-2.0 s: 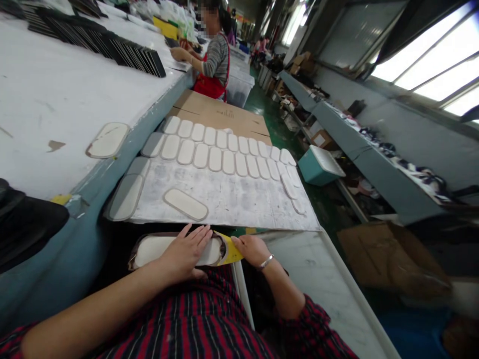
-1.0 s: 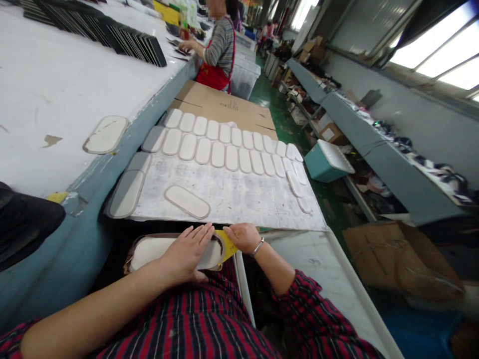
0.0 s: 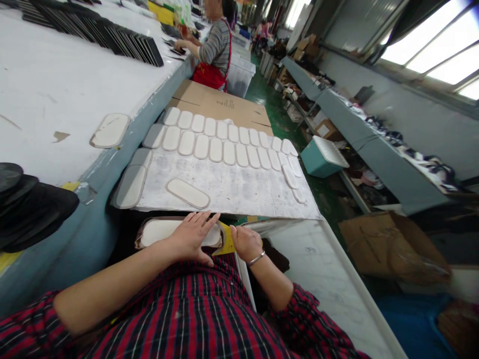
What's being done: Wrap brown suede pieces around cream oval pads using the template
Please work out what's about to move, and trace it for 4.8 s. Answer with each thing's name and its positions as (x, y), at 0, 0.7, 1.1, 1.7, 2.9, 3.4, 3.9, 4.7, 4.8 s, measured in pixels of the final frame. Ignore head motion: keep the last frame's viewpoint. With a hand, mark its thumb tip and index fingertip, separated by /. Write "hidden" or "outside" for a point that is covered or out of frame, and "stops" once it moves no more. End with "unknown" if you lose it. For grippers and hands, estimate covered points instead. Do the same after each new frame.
yellow forked template tool: (227, 240) (225, 237) (225, 231) (237, 229) (225, 206) (181, 215) (161, 218) (182, 224) (197, 209)
left hand: (210, 266)/(218, 216) (214, 255)/(217, 210) (214, 255)/(216, 210) (214, 253)/(214, 221) (209, 253)/(213, 227) (137, 229)/(152, 223) (125, 219)/(154, 215) (141, 221)/(160, 215) (126, 227)/(153, 218)
right hand: (233, 228)/(236, 237) (231, 224)/(234, 234) (230, 220)/(234, 229) (242, 220)/(237, 238) (224, 191)/(214, 206) (169, 203)/(186, 206) (140, 212)/(159, 209) (160, 216)/(181, 217) (188, 201)/(204, 212)

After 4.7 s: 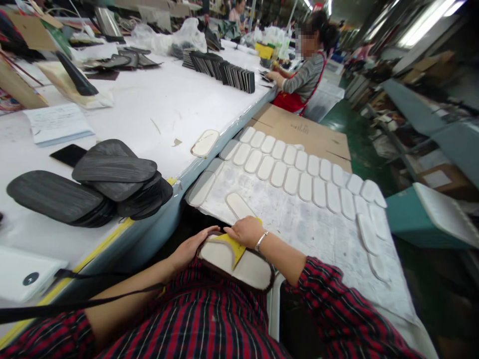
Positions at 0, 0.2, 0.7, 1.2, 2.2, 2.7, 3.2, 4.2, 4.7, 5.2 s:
yellow forked template tool: (236, 246) (256, 237) (256, 307) (208, 281) (189, 278) (191, 281) (195, 283) (309, 290) (303, 266) (298, 249)
left hand: (209, 231)/(220, 229) (197, 233)/(214, 228) (214, 267)/(210, 233) (194, 246)/(210, 234) (215, 226)/(227, 234) (223, 234)/(225, 240) (228, 237)/(222, 244) (208, 240)/(215, 231) (212, 236)/(216, 230) (211, 231)/(219, 233)
right hand: (222, 231)/(236, 237) (251, 229)/(261, 245) (253, 316)/(256, 320) (201, 281)/(202, 290) (193, 274)/(183, 272) (196, 277)/(186, 276) (200, 278)/(192, 280) (308, 300)/(310, 290) unknown

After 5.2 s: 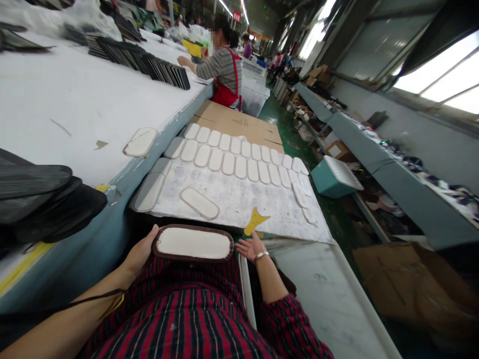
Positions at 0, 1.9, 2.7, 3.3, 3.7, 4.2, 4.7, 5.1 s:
cream oval pad with brown border: (193, 243) (166, 251) (187, 240) hidden hidden hidden hidden hidden
brown suede oval piece: (22, 179) outside (184, 267) (200, 254) (202, 257) (202, 259) (199, 260) (189, 260)
left hand: (162, 225)/(174, 227) outside (116, 265)/(126, 253) (164, 237)/(152, 250) (164, 232)/(154, 245) stops
right hand: (251, 229)/(241, 234) (176, 237)/(172, 223) (198, 280)/(197, 299) (227, 243)/(225, 251) (227, 241)/(226, 254) (226, 242)/(225, 256) (226, 239)/(229, 255) (229, 239)/(232, 253)

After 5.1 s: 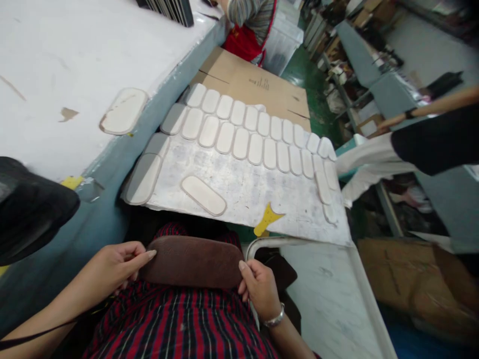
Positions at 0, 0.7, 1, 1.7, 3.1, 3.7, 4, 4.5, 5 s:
brown suede oval piece: (192, 261) (194, 262) (194, 262) (195, 265) (196, 258) (204, 265) (196, 262) (192, 263) (188, 266)
right hand: (240, 262)/(243, 280) (241, 262)/(244, 278) (240, 262)/(244, 280) (239, 266)/(244, 281) (237, 270)/(249, 284) (239, 270)/(239, 248) (232, 274)/(234, 246) (202, 282)/(212, 242) (213, 268)/(207, 244)

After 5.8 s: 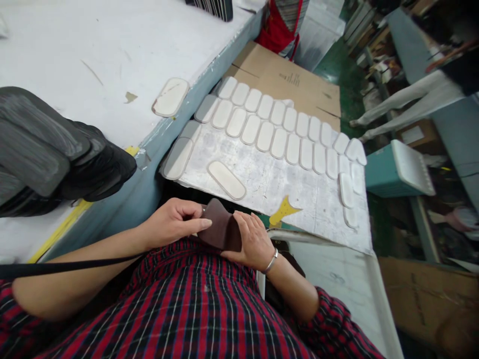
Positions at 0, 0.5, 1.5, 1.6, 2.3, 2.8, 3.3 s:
brown suede oval piece: (222, 227) (216, 227) (215, 226) (215, 226) (212, 225) (205, 225) (207, 224)
left hand: (209, 224)/(184, 232) (187, 223)/(170, 233) (186, 221)/(168, 230) (186, 221)/(169, 230) (182, 217)/(172, 227) (178, 214)/(182, 207) (180, 224)/(190, 208)
right hand: (223, 255)/(232, 214) (222, 253)/(231, 214) (218, 250)/(227, 211) (215, 248)/(225, 210) (202, 242)/(212, 208) (191, 241)/(202, 206) (183, 242)/(191, 207)

